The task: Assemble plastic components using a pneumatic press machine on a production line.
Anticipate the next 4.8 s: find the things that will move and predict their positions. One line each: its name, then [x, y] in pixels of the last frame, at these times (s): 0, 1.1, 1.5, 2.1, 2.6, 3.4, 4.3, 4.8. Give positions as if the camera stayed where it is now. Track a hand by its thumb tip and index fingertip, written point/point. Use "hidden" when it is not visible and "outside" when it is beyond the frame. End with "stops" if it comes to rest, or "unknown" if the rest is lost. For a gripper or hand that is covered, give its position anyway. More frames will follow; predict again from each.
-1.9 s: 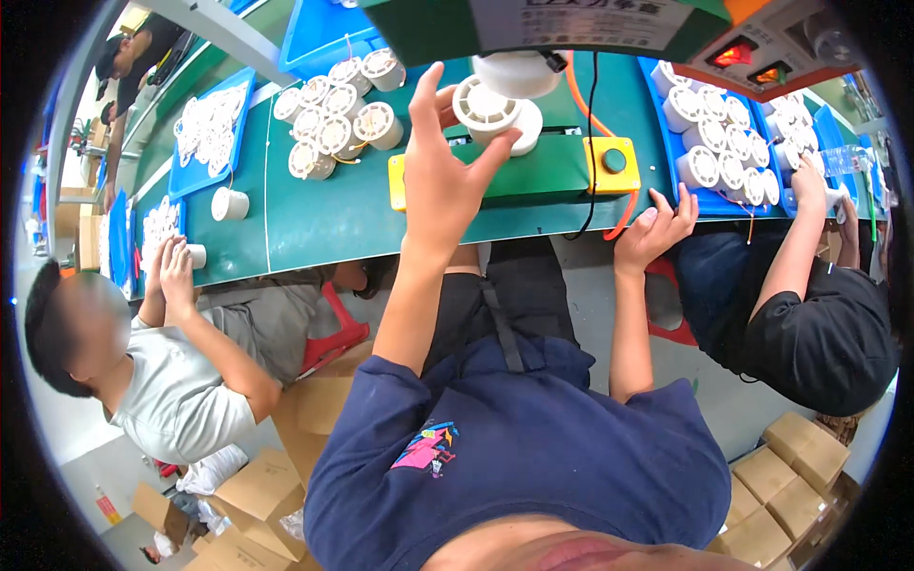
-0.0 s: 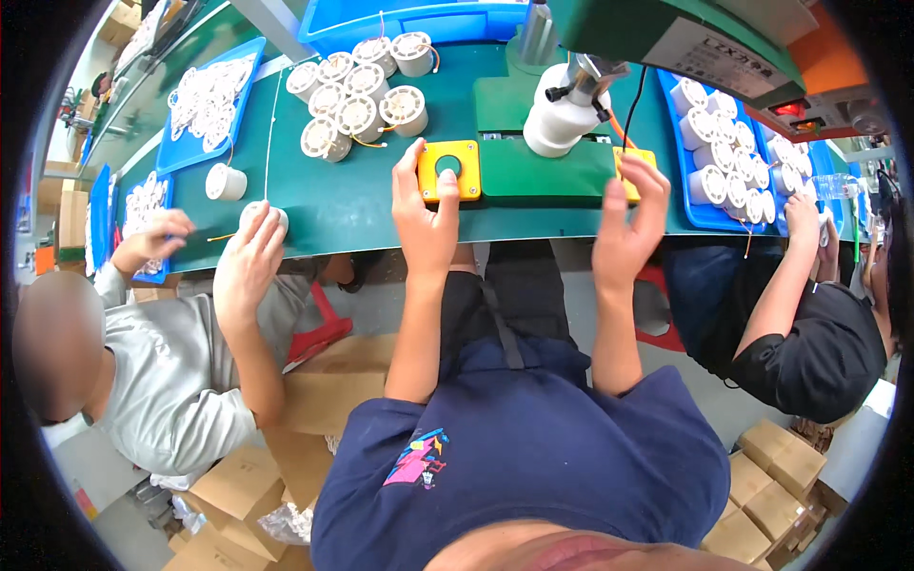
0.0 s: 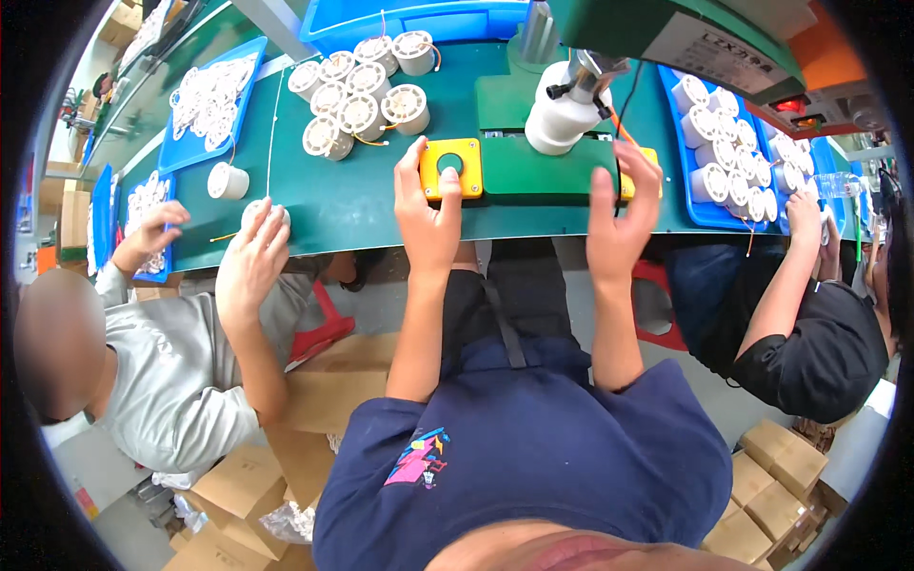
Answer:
white cylindrical plastic component with wire: [560, 114] [567, 113] [587, 105] [711, 207] [713, 191] stops
white cylindrical plastic component with wire: [266, 218] [266, 218] [266, 218] [266, 218] [262, 226] [463, 104] [558, 113] [560, 115]
left hand: [448, 171]/[422, 143] [453, 167]/[426, 139] [445, 165]/[419, 136] [320, 263]/[304, 256] [295, 216]/[253, 228] [497, 130]/[451, 101] [580, 138]/[545, 94] [451, 156]/[427, 122]
right hand: [601, 165]/[620, 146] [532, 123]/[561, 92] [529, 106]/[573, 75] [708, 187]/[724, 190] [698, 177]/[727, 187] [635, 162]/[649, 153] [634, 163]/[649, 157] [639, 166]/[652, 161]

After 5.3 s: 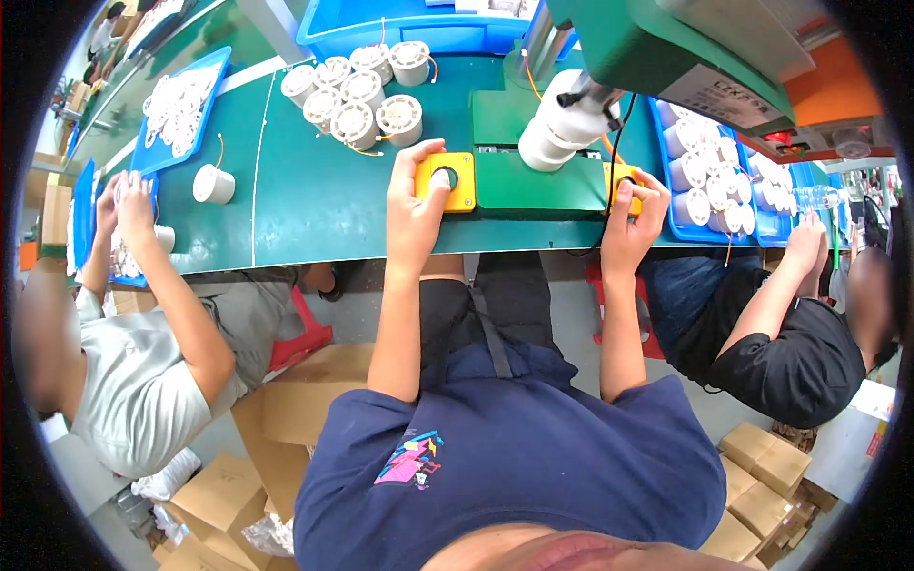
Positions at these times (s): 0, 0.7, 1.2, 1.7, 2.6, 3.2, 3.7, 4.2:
white cylindrical plastic component with wire: [554, 134] [554, 134] [575, 127] [643, 254] [703, 205] [697, 207] stops
white cylindrical plastic component with wire: [214, 184] [214, 184] [214, 184] [214, 184] [214, 184] [231, 169] [357, 152] [530, 112]
left hand: [444, 176]/[444, 146] [436, 167]/[435, 142] [430, 187]/[420, 168] [585, 242]/[590, 246] [306, 241]/[301, 235] [253, 156]/[207, 175] [390, 161]/[316, 129] [541, 142]/[488, 70]
right hand: [625, 183]/[629, 191] [539, 141]/[589, 116] [539, 135]/[590, 118] [620, 257]/[657, 241] [692, 191]/[719, 197] [688, 196]/[713, 196] [699, 220]/[721, 225] [631, 208]/[652, 194]

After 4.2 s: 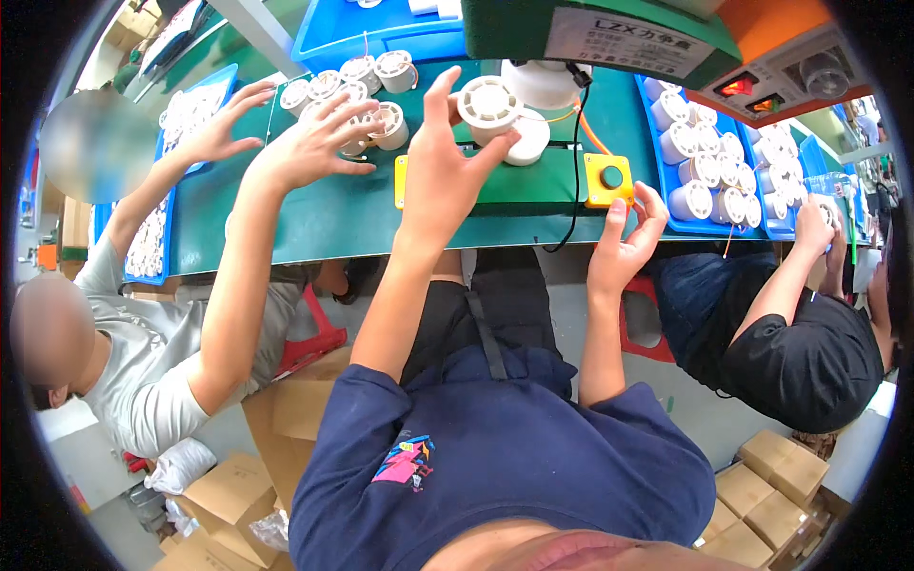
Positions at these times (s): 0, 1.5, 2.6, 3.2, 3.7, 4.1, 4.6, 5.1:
white cylindrical plastic component with wire: [488, 108] [515, 116] [524, 130] [524, 130] [516, 125] [512, 118] [646, 218] [699, 208]
left hand: [510, 137]/[452, 73] [540, 143]/[497, 82] [418, 175]/[408, 143] [400, 173]/[396, 151] [403, 172]/[400, 150] [401, 168]/[398, 149] [405, 172]/[402, 148] [421, 217]/[395, 190]
right hand: [617, 199]/[640, 185] [593, 201]/[622, 182] [602, 181]/[605, 183] [547, 145]/[570, 122] [535, 138]/[550, 117] [482, 135]/[534, 98] [616, 218]/[660, 212] [685, 196]/[712, 205]

